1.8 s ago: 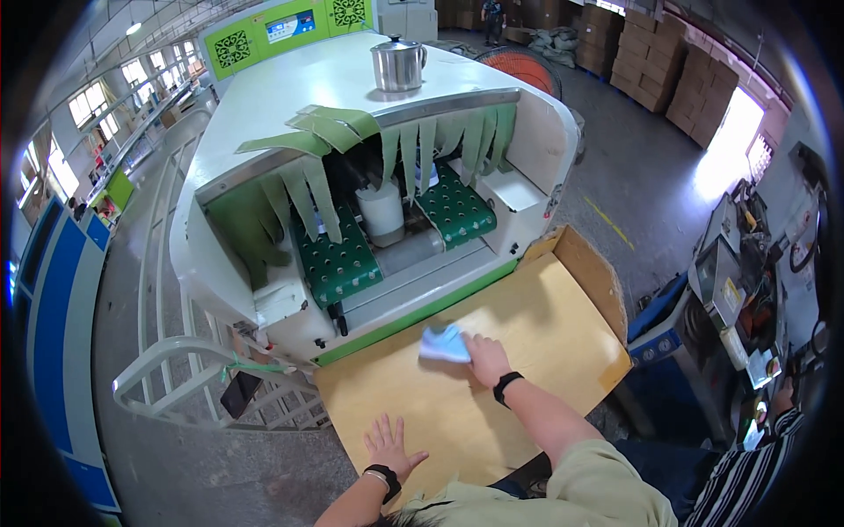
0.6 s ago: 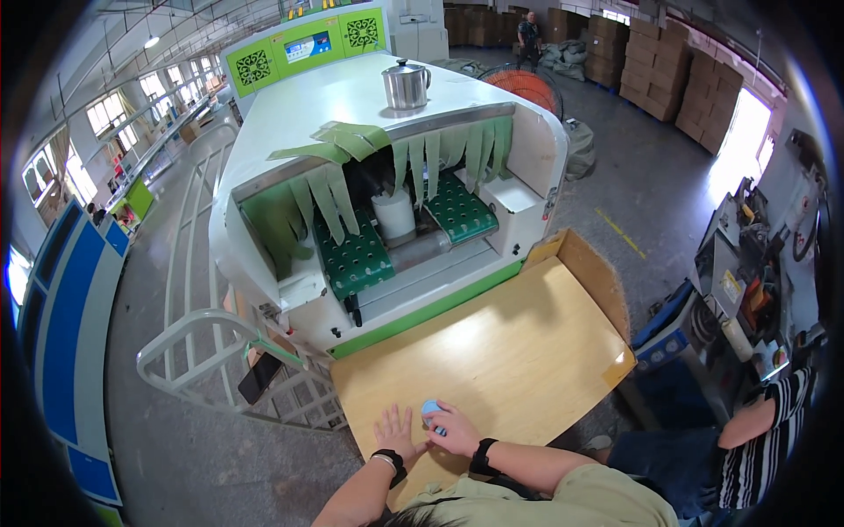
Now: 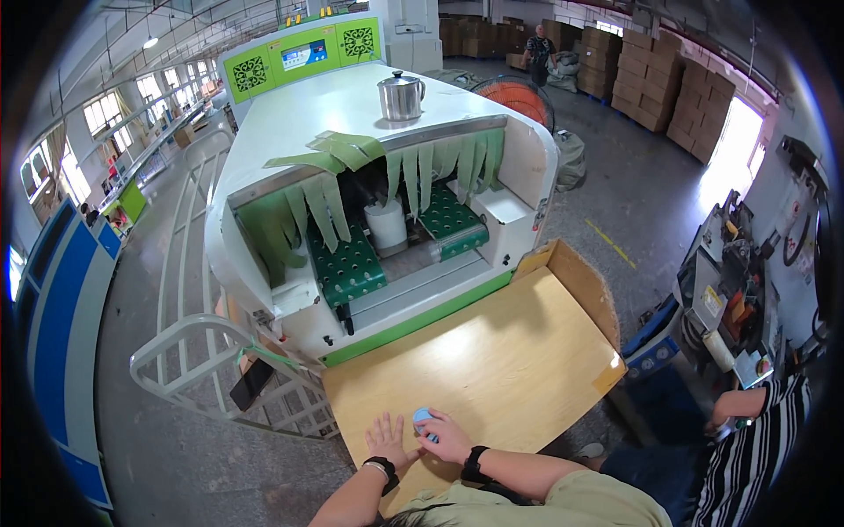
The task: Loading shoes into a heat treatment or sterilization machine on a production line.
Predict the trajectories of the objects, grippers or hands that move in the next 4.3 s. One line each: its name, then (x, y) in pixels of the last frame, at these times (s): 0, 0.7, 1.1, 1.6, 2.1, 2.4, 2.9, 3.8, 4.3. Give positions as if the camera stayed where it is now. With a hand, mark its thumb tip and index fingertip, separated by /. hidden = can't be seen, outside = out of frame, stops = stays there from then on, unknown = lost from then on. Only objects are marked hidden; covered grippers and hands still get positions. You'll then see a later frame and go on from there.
light blue child's sneaker: hidden (562, 297) (562, 297) (554, 292) (508, 382) (520, 410) (469, 421) (462, 419) (462, 419)

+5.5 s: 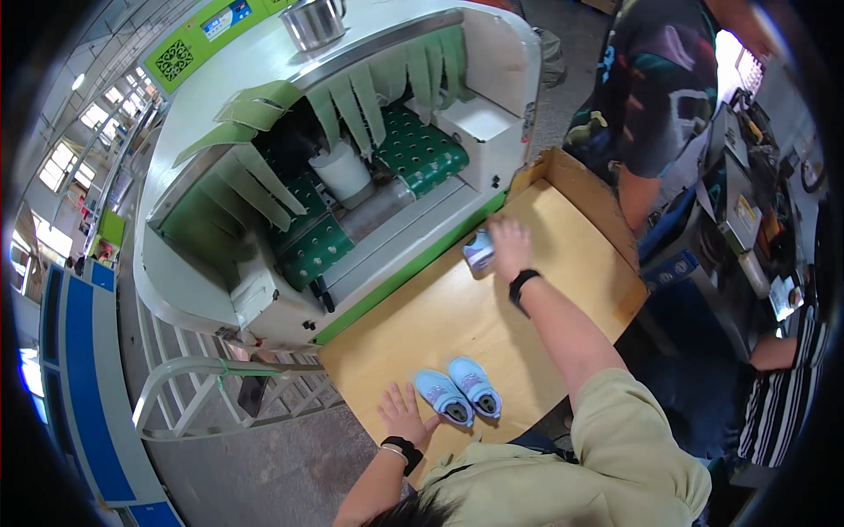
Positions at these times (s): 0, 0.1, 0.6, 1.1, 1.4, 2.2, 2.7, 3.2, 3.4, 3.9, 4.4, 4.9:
light blue child's sneaker: (475, 387) (475, 387) (475, 387) (475, 355) (403, 129) (370, 140) (370, 140) (370, 140) (370, 140) hidden hidden hidden
light blue child's sneaker: (480, 252) (479, 250) (405, 347) (287, 223) (275, 214) (275, 214) (275, 214) (275, 214) (275, 214) hidden hidden hidden
light blue child's sneaker: hidden hidden hidden hidden (529, 244) (491, 263) (466, 368) (455, 395) stops
left hand: (439, 418)/(404, 387) (442, 419)/(408, 388) (398, 352)/(406, 327) (319, 222)/(276, 222) (391, 343)/(355, 316) (435, 418)/(389, 387) (434, 406)/(391, 372) (426, 437)/(404, 397) (423, 443)/(401, 394) stops
right hand: (489, 250)/(488, 230) (499, 257)/(504, 231) (447, 359)/(451, 315) (483, 367)/(494, 331) (419, 171)/(434, 127) (496, 271)/(513, 243) (468, 388)/(479, 360) (453, 435)/(468, 390) (465, 458)/(482, 414) (456, 459)/(481, 414) unknown

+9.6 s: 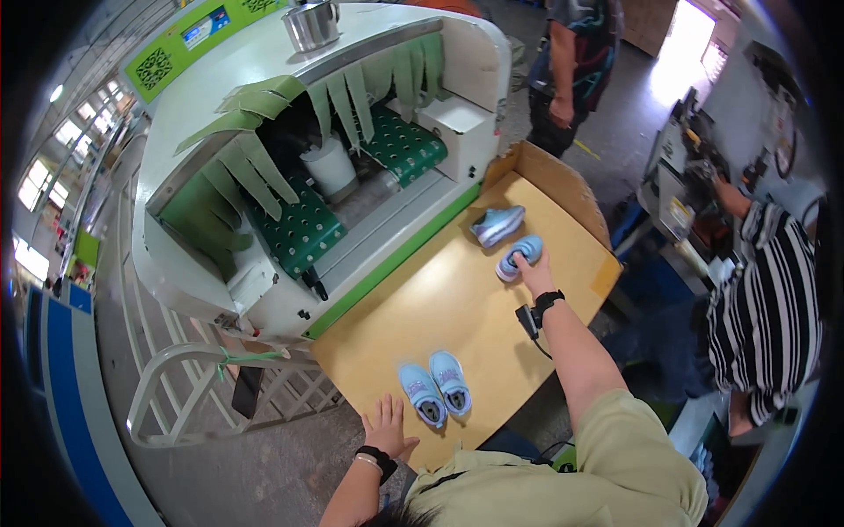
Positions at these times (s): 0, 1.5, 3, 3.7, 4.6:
light blue child's sneaker: (422, 394) (422, 394) (422, 394) (384, 402) (289, 205)
light blue child's sneaker: (450, 382) (454, 364) (349, 131) stops
light blue child's sneaker: (497, 225) (497, 225) (431, 311) (422, 322) (422, 322)
light blue child's sneaker: (520, 258) (299, 221) (281, 189) stops
light blue child's sneaker: hidden (510, 287) (509, 299) (416, 395) (351, 145)
left hand: (420, 440)/(396, 399) (329, 242)/(293, 217) (436, 335)/(412, 317) (420, 419)/(371, 405) (335, 265)/(284, 249)
right hand: (514, 257)/(538, 248) (467, 377)/(460, 348) (525, 313)/(509, 279) (433, 422)/(421, 387) (405, 189)/(418, 149)

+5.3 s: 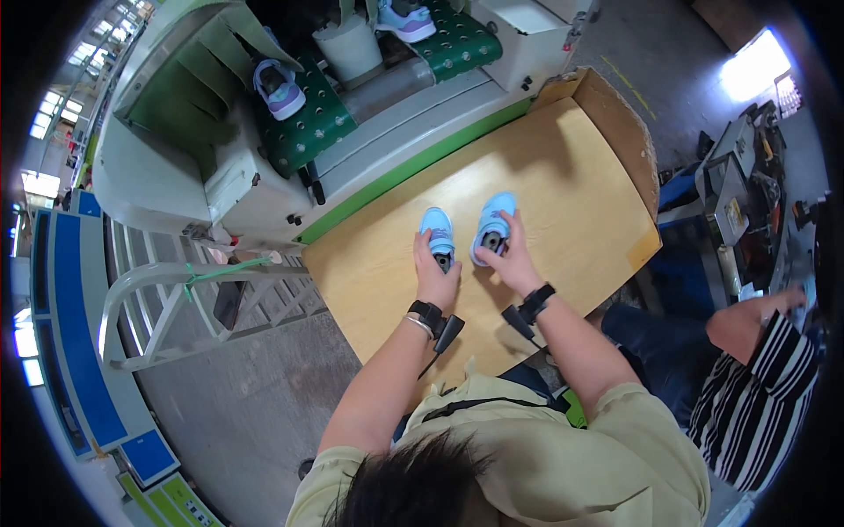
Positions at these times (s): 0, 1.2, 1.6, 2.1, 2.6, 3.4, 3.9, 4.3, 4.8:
light blue child's sneaker: (438, 237) (370, 293) stops
light blue child's sneaker: (494, 228) (405, 284) stops
light blue child's sneaker: hidden hidden hidden hidden (554, 166) (554, 166) (554, 166) (542, 155) (506, 215)
left hand: (457, 263)/(428, 231) (426, 298)/(422, 245) (435, 295)/(430, 251) (441, 295)/(431, 253) (441, 299)/(436, 253) (447, 289)/(440, 252) (430, 250)/(427, 214) (503, 146)/(507, 108) (474, 218)/(472, 171)
right hand: (490, 243)/(508, 210) (445, 447)/(450, 447) (426, 461)/(428, 461) (437, 469)/(434, 472) (439, 465)/(442, 463) (442, 473)/(445, 472) (469, 442)/(468, 443) (475, 428)/(471, 427) (472, 426)/(469, 428)

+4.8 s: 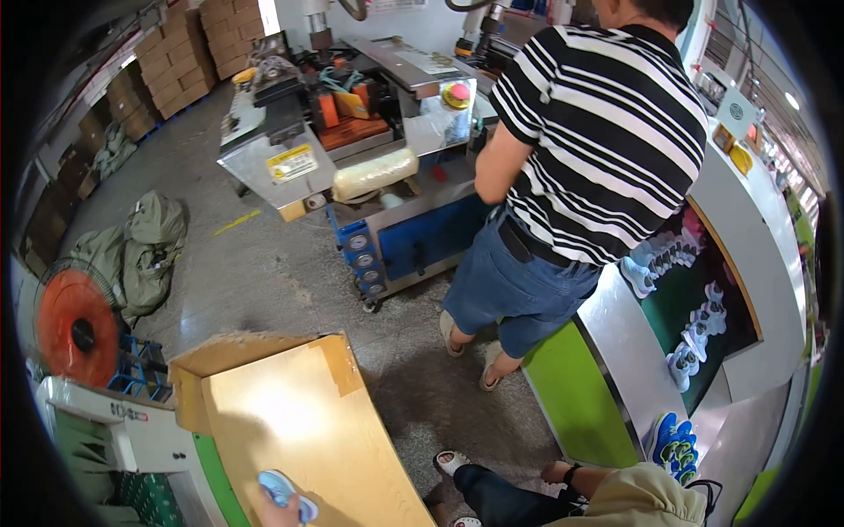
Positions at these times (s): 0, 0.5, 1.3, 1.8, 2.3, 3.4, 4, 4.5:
light blue child's sneaker: (286, 495) outside outside outside outside hidden hidden hidden
left hand: (298, 498)/(258, 481) (350, 519)/(317, 523) outside (346, 517)/(326, 515) outside outside outside outside
right hand: (537, 480)/(540, 480) (531, 459)/(530, 464) (561, 496)/(561, 498) (575, 454)/(579, 451) (323, 442)/(326, 436) (142, 515)/(115, 500) (409, 524)/(380, 524) (311, 489)/(276, 464)

